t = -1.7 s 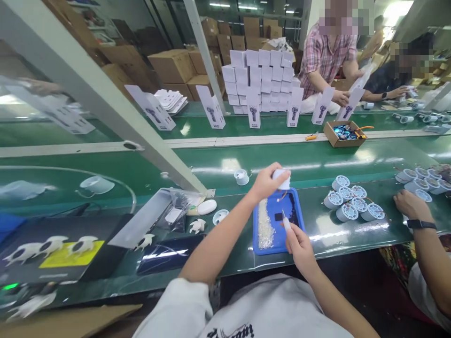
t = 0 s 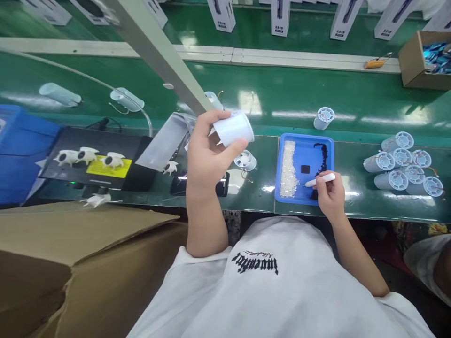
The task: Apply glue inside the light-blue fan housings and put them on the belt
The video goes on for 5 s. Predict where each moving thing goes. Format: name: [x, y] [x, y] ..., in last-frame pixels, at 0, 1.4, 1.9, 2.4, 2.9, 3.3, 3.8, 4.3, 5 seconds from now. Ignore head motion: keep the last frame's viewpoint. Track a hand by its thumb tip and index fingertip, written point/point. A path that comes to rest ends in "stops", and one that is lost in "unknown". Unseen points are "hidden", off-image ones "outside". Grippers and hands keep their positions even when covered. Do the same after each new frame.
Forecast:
white pen-shaped glue applicator: [321, 179] [256, 193] [328, 157] [306, 176] [309, 186] [280, 205] [299, 178] [322, 181] [320, 178]
light-blue fan housing: [234, 129] [149, 178] [168, 170] [171, 168] [219, 181] hidden [298, 153] [311, 110] [311, 110]
light-blue fan housing: [214, 100] [214, 100] [214, 100] [214, 100] [214, 100] [214, 100] [214, 100] [214, 100] [270, 95]
left hand: [250, 142]/[231, 120] [199, 170]/[189, 161] [190, 168]/[197, 162] [235, 156]/[244, 158] [255, 164]/[259, 169] [242, 171]/[246, 195] [299, 142]/[282, 141] [298, 94]/[297, 98] [287, 91]/[271, 74]
right hand: [318, 178]/[318, 177] [248, 198]/[252, 193] [321, 154]/[328, 154] [308, 181]/[312, 172] [307, 192]/[312, 184] [278, 215]/[269, 208] [298, 187]/[290, 177] [317, 176]/[319, 177] [314, 177]/[316, 176]

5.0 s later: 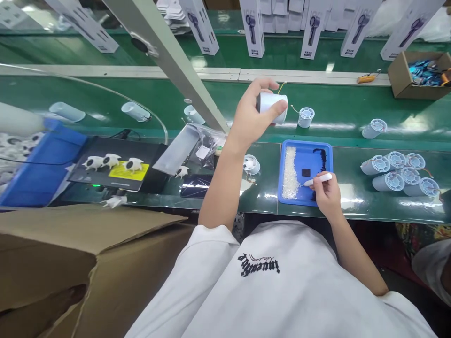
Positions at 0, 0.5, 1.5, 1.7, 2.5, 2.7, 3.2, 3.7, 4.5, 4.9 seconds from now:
white pen-shaped glue applicator: [319, 179] [319, 179] [330, 167] [314, 166] [319, 176] [316, 179] [298, 200] [317, 169] [317, 179] [318, 180]
light-blue fan housing: [272, 106] [250, 140] [253, 153] [258, 151] [268, 158] [274, 160] [281, 175] [299, 112] [294, 116] [294, 116]
light-blue fan housing: [194, 115] [194, 115] [194, 115] [194, 115] [194, 115] [194, 115] [194, 115] [194, 115] [243, 122] [260, 103]
left hand: [286, 102]/[273, 89] [254, 131]/[243, 127] [242, 143]/[245, 144] [249, 143]/[251, 144] [275, 154]/[273, 154] [282, 150]/[274, 157] [261, 153]/[263, 177] [305, 129]/[299, 110] [257, 116]/[249, 108] [268, 108]/[256, 91]
right hand: [313, 177]/[316, 178] [313, 178]/[317, 180] [323, 165]/[326, 165] [308, 166]/[313, 166] [315, 180]/[324, 175] [307, 182]/[314, 178] [298, 205]/[281, 201] [313, 175]/[311, 168] [311, 179]/[313, 182] [311, 179]/[314, 180]

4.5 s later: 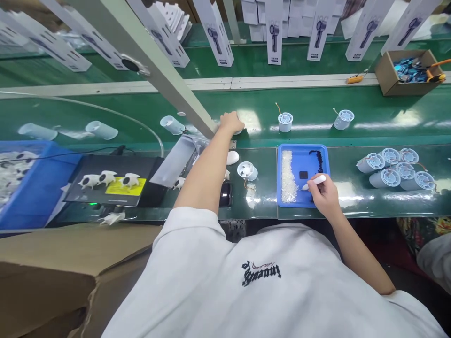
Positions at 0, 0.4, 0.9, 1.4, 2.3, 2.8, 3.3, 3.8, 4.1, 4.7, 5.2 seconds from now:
white pen-shaped glue applicator: [314, 181] [316, 182] [320, 176] [326, 175] [316, 181] [294, 193] [293, 202] [320, 175] [316, 181] [317, 179] [319, 182]
light-blue fan housing: [238, 129] [253, 110] [242, 129] [246, 153] [256, 171] [250, 178] hidden [279, 120] [276, 122] stops
light-blue fan housing: [247, 171] [247, 171] [247, 171] [247, 171] [247, 171] [247, 171] [247, 171] [247, 171] [247, 171] [251, 172] [238, 165]
left hand: [251, 122]/[243, 115] [261, 114]/[248, 99] [242, 119]/[240, 120] [236, 139]/[242, 146] [275, 158]/[267, 166] [259, 155]/[258, 175] [272, 181]/[268, 177] [283, 130]/[283, 116] [280, 129]/[279, 115] [255, 179]/[255, 164] [247, 171]/[239, 156]
right hand: [309, 181]/[311, 183] [309, 181]/[311, 182] [312, 177]/[315, 179] [320, 173]/[324, 178] [311, 184]/[320, 178] [287, 196]/[291, 197] [291, 214]/[277, 201] [315, 179]/[318, 172] [313, 179]/[314, 179] [312, 179]/[314, 178] [312, 182]/[315, 181]

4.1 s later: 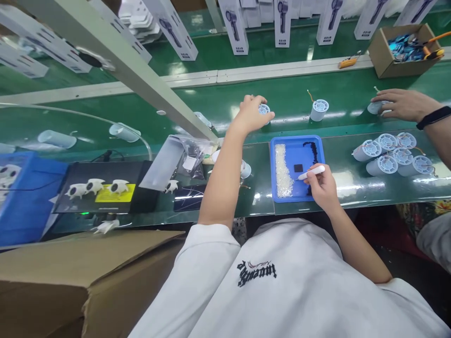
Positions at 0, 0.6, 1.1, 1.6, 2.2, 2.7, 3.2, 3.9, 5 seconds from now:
white pen-shaped glue applicator: [311, 173] [311, 170] [314, 173] [317, 172] [322, 164] [320, 161] [309, 159] [295, 175] hidden
light-blue fan housing: [245, 169] [243, 169] [228, 163] [223, 165] [221, 162] [220, 162] [233, 166] [242, 166] [242, 217]
left hand: [270, 121]/[268, 106] [249, 175]/[248, 160] [238, 168]/[229, 153] [232, 167]/[220, 155] [226, 159]/[213, 154] [209, 158]/[225, 159] [230, 158]/[233, 166] [250, 164]/[253, 167] [224, 208]/[227, 229]
right hand: [307, 171]/[309, 170] [306, 171]/[309, 170] [307, 174]/[310, 173] [311, 174]/[313, 171] [316, 166]/[319, 163] [312, 162]/[317, 161] [303, 159]/[308, 157] [292, 179]/[297, 173] [281, 234]/[261, 235]

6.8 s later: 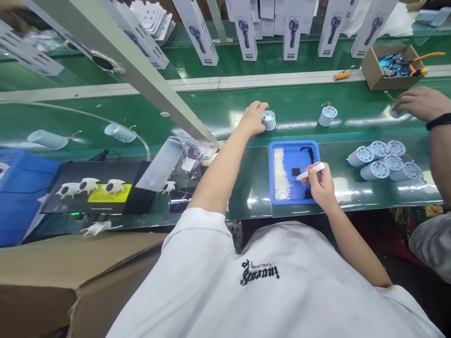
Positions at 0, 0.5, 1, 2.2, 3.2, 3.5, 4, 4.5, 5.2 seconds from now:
white pen-shaped glue applicator: [311, 172] [306, 175] [318, 167] [317, 172] [299, 169] [302, 180] [308, 183] [312, 183] [289, 194]
light-blue fan housing: hidden [238, 71] [218, 144] [243, 160] [248, 164] [254, 165] [264, 166] [270, 163] [256, 159]
left hand: [263, 130]/[268, 115] [227, 63]/[222, 77] [208, 140]/[209, 146] [245, 158]/[237, 162] [252, 157]/[252, 159] [264, 161]/[263, 161] [274, 163]/[272, 166] [276, 161]/[272, 169] [259, 150]/[259, 170]
right hand: [308, 169]/[309, 171] [299, 173]/[302, 174] [315, 168]/[316, 167] [312, 172]/[314, 170] [295, 170]/[296, 166] [300, 184]/[303, 176] [306, 187]/[309, 181] [308, 187]/[312, 181] [281, 194]/[286, 199]

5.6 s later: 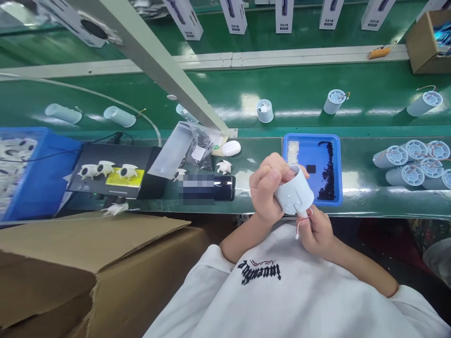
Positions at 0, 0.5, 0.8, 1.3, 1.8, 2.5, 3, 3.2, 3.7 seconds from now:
white pen-shaped glue applicator: [303, 215] [318, 189] [319, 185] [332, 176] [329, 178] [331, 177] [342, 175] [342, 174] [335, 171]
light-blue fan housing: [294, 192] [337, 154] [343, 157] [322, 112] [321, 117] stops
light-blue fan housing: [264, 111] [264, 111] [264, 111] [264, 111] [270, 101] [277, 106] [253, 133] [248, 144] [248, 149]
left hand: [277, 167]/[285, 192] [327, 158]/[310, 152] [330, 158]/[311, 156] [317, 123]/[314, 103] [297, 104]/[296, 103] [283, 111]/[282, 99] [232, 105]/[252, 114] [234, 128]/[241, 130] [242, 140]/[244, 141]
right hand: [299, 216]/[292, 219] [312, 192]/[304, 199] [316, 191]/[304, 195] [328, 182]/[331, 178] [325, 175]/[326, 175] [324, 177]/[326, 179] [336, 171]/[337, 172] [336, 171]/[337, 172] [327, 171]/[330, 170]

